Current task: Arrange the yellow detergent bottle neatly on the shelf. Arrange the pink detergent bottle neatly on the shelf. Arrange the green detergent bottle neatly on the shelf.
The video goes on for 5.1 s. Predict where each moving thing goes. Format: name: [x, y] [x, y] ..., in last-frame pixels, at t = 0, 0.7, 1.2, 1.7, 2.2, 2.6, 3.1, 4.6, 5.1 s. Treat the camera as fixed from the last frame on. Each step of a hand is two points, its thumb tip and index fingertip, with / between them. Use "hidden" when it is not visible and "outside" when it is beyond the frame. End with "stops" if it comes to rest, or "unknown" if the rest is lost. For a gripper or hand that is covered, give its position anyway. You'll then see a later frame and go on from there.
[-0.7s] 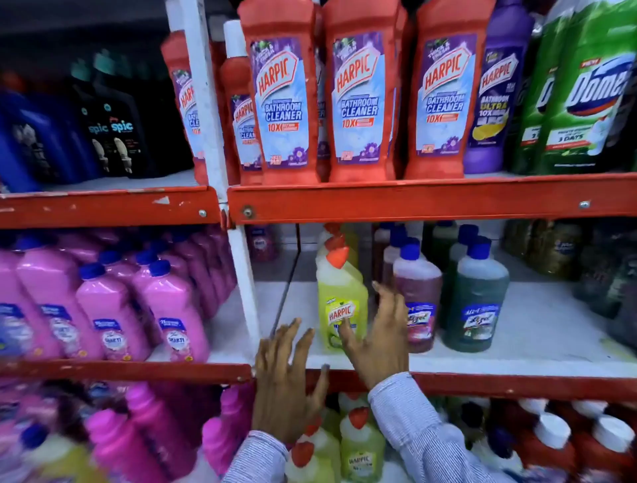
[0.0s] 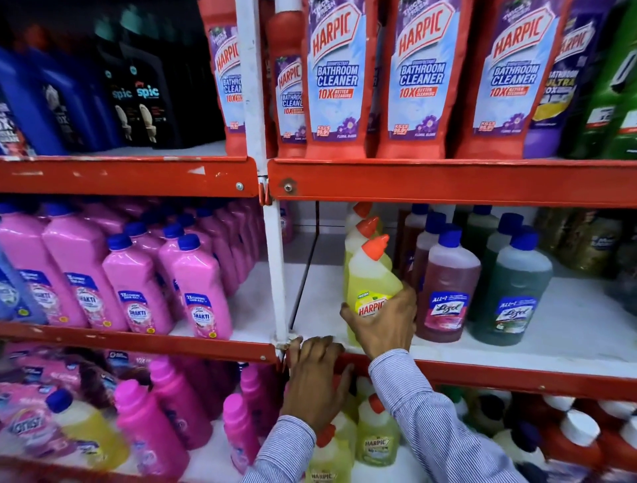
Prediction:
yellow Harpic bottle with orange cap: [373, 290] [379, 306] [379, 306] [379, 306] [379, 306] [379, 306] [379, 306] [371, 306] [368, 305]
pink Lizol bottle with blue cap: [447, 288] [448, 286] [448, 288] [458, 305] stops
green Lizol bottle with blue cap: [512, 291] [512, 291] [512, 291] [512, 291] [514, 287] [523, 300] [539, 309] stops
left hand: [349, 367]/[344, 355] [352, 365]/[343, 353] [353, 365]/[340, 355] [353, 368]/[340, 357] [354, 367]/[340, 357] [349, 367]/[335, 356] [351, 369]/[336, 359] [366, 350]/[350, 325] [454, 354]/[428, 324]
right hand: [342, 308]/[395, 293] [427, 315]/[466, 307] [414, 318]/[465, 311] [428, 338]/[478, 322] [472, 317]/[530, 302] [483, 332]/[539, 322] [507, 333]/[584, 321] [396, 362]/[393, 324] [465, 368]/[468, 326]

